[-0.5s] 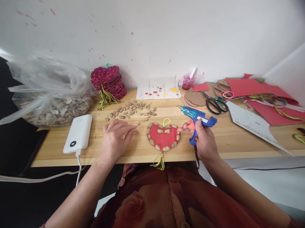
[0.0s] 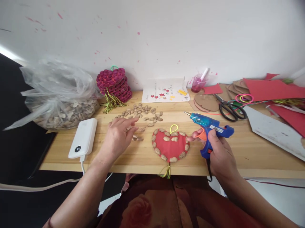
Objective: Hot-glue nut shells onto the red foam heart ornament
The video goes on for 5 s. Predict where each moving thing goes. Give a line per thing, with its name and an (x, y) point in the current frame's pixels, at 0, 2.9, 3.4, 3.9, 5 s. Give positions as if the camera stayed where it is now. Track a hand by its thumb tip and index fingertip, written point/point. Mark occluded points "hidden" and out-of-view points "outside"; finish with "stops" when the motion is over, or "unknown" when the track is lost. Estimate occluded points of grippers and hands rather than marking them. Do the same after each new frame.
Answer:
blue hot glue gun: (209, 125) hidden hidden hidden (218, 131)
left hand: (136, 127)/(138, 122) (134, 118)/(139, 117) (135, 121)/(134, 120) (134, 121)/(133, 122) (174, 130)/(172, 132)

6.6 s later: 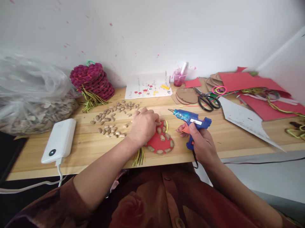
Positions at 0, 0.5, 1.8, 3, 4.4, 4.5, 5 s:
tan nut shell: hidden hidden hidden (136, 120) (165, 145) (165, 145) hidden
left hand: (157, 122)/(157, 126) (143, 122)/(142, 127) (100, 131)/(104, 129) (132, 119)/(132, 120) (155, 139)/(150, 145) (154, 138)/(151, 144) (163, 144)/(162, 146)

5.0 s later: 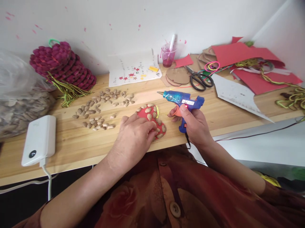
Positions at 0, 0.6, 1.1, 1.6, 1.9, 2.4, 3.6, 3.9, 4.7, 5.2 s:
blue hot glue gun: (183, 99) (181, 101) (183, 99) (189, 124) (178, 139) (170, 139) (169, 135) (168, 135) (166, 141) (167, 141)
tan nut shell: hidden hidden hidden (135, 130) (127, 136) (122, 140) (122, 138) (121, 136) (120, 134) (119, 134)
left hand: (154, 131)/(154, 132) (154, 130)/(154, 133) (156, 129)/(154, 133) (134, 132)/(136, 133) (126, 140)/(128, 141) (121, 142)/(125, 143) (119, 139)/(124, 142) (118, 138)/(123, 139) stops
right hand: (181, 104)/(173, 112) (180, 104)/(172, 112) (182, 104)/(174, 112) (191, 133)/(176, 142) (179, 153)/(175, 171) (169, 153)/(162, 163) (167, 147)/(164, 157) (166, 148)/(164, 159) (164, 154)/(163, 161) (165, 154)/(167, 166)

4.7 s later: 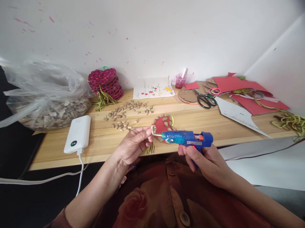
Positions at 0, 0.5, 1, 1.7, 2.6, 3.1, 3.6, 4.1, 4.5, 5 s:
blue hot glue gun: (186, 138) (187, 138) (187, 138) (196, 117) (193, 116) stops
tan nut shell: (154, 130) (154, 130) (154, 130) (171, 133) hidden hidden hidden (173, 134) hidden hidden
left hand: (154, 130)/(151, 135) (155, 131)/(152, 135) (155, 130)/(152, 135) (169, 135)/(170, 135) (171, 135)/(170, 136) (171, 135)/(170, 137) (169, 135)/(168, 136) (169, 132)/(171, 133) (172, 133)/(172, 134) (173, 132)/(173, 135)
right hand: (186, 146)/(183, 156) (187, 146)/(186, 160) (187, 145)/(184, 157) (196, 120)/(190, 127) (191, 119)/(185, 125) (191, 120)/(184, 125) stops

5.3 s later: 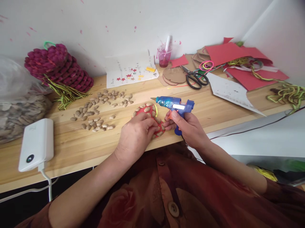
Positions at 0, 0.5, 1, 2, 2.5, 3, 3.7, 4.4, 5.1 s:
blue hot glue gun: (175, 104) (175, 104) (168, 106) (143, 110) (152, 106) (165, 104) (171, 104) (178, 103) (188, 95)
left hand: (156, 125)/(156, 127) (147, 141)/(160, 129) (149, 143)/(161, 133) (161, 143)/(160, 139) (162, 144)/(158, 141) (161, 143)/(159, 140) (159, 141)/(158, 140) (155, 133)/(155, 135) (146, 108)/(146, 110)
right hand: (171, 111)/(168, 117) (171, 110)/(169, 117) (171, 111)/(169, 117) (172, 111)/(168, 117) (174, 110)/(169, 117) (175, 110)/(170, 117) (175, 110)/(170, 117) (176, 110)/(170, 117) (180, 108)/(173, 116)

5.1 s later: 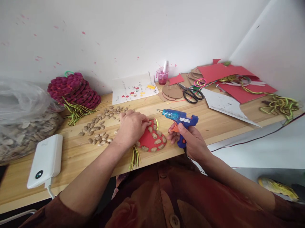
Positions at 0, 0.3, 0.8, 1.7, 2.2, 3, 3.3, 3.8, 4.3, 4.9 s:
blue hot glue gun: (180, 118) (181, 117) (179, 116) (237, 101) (225, 105) (220, 113) stops
black-handled scissors: (190, 92) (190, 92) (190, 92) (190, 92) (190, 92) (180, 107) (173, 116) (135, 148) (142, 139) (136, 143)
tan nut shell: (145, 120) (143, 119) (140, 116) (133, 133) (129, 140) (125, 142) (123, 143) (127, 163) (130, 155) (121, 159)
left hand: (147, 122)/(148, 124) (148, 122)/(148, 124) (142, 117)/(137, 121) (134, 135)/(133, 137) (127, 143)/(128, 141) (125, 144)/(126, 148) (123, 145)/(125, 150) (129, 166)/(134, 164) (130, 164)/(121, 155) (126, 162)/(118, 159)
right hand: (178, 123)/(173, 130) (178, 123)/(172, 129) (177, 124)/(172, 130) (233, 112)/(232, 98) (227, 114)/(224, 103) unknown

